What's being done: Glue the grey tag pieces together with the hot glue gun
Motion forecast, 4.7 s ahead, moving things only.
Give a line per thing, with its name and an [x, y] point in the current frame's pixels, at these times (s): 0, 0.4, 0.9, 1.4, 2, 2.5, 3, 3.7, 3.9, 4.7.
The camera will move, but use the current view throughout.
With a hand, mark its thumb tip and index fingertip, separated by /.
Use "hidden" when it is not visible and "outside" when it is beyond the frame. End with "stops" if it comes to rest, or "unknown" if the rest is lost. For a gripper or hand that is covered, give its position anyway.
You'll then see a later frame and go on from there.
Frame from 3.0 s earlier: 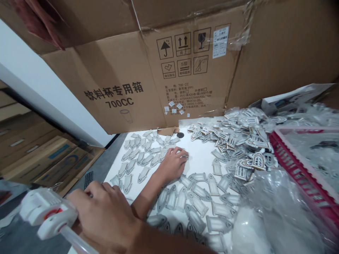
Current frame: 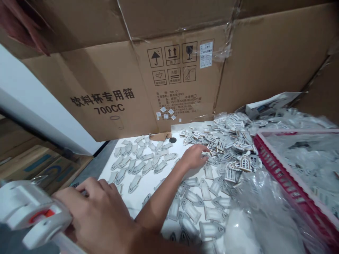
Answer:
white hot glue gun: [34, 212] [36, 215] [35, 220] [78, 195] [86, 238] outside outside outside stops
grey tag piece: hidden [207, 159] [168, 218] outside outside outside stops
left hand: [207, 158]/[209, 154] [204, 162]/[208, 158] [165, 231]/[163, 223] outside outside outside outside outside outside outside
right hand: [66, 220]/[48, 205] [58, 225]/[35, 217] [61, 233]/[46, 222] [64, 210]/[78, 214] [85, 245]/[88, 246] [114, 249]/outside [116, 248]/outside [111, 253]/outside [114, 250]/outside outside

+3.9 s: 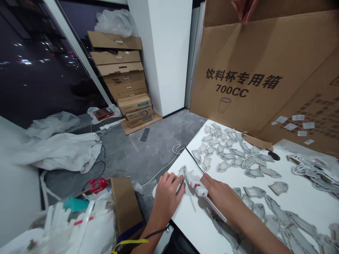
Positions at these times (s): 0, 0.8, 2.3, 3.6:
white hot glue gun: [195, 184] [194, 184] [212, 186] [196, 189]
grey tag piece: [181, 176] [181, 177] [182, 179] [181, 185]
right hand: [208, 191]/[202, 190] [207, 193]/[203, 193] [220, 188]/[212, 186] [209, 196]/[204, 197]

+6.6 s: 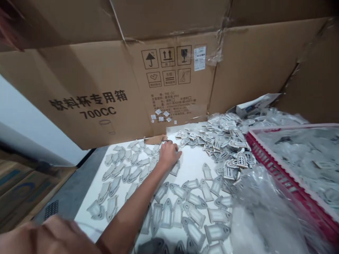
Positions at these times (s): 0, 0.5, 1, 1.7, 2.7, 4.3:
white hot glue gun: hidden hidden [32, 216] outside outside outside
grey tag piece: [177, 149] [179, 156] stops
grey tag piece: [207, 171] [207, 171] outside outside outside outside
left hand: [180, 152]/[179, 152] [212, 172]/[208, 164] outside outside outside outside

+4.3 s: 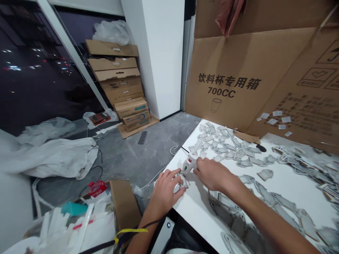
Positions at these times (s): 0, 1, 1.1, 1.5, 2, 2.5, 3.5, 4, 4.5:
white hot glue gun: [190, 164] [209, 156] [202, 168] [194, 184] [192, 180] [192, 179] [193, 177] [195, 173] [181, 159]
grey tag piece: [183, 181] [178, 176] [179, 175] [177, 180] stops
left hand: [182, 188]/[181, 187] [179, 183]/[178, 169] [179, 183]/[181, 174] [179, 182]/[180, 180] [179, 183]/[180, 180] [181, 183]/[183, 181] [180, 184]/[180, 181] stops
right hand: [196, 169]/[197, 171] [213, 161]/[211, 167] [210, 173]/[205, 175] [206, 189]/[201, 191] [203, 186]/[199, 188] [203, 185]/[201, 188] [203, 182]/[203, 189] [202, 179]/[200, 186] [185, 161]/[185, 158]

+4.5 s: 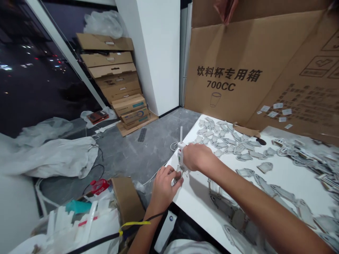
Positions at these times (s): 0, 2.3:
white hot glue gun: [181, 155] [218, 124]
left hand: [181, 179]/[180, 178] [196, 163]/[188, 161]
right hand: [185, 158]/[185, 155] [221, 138]/[220, 129]

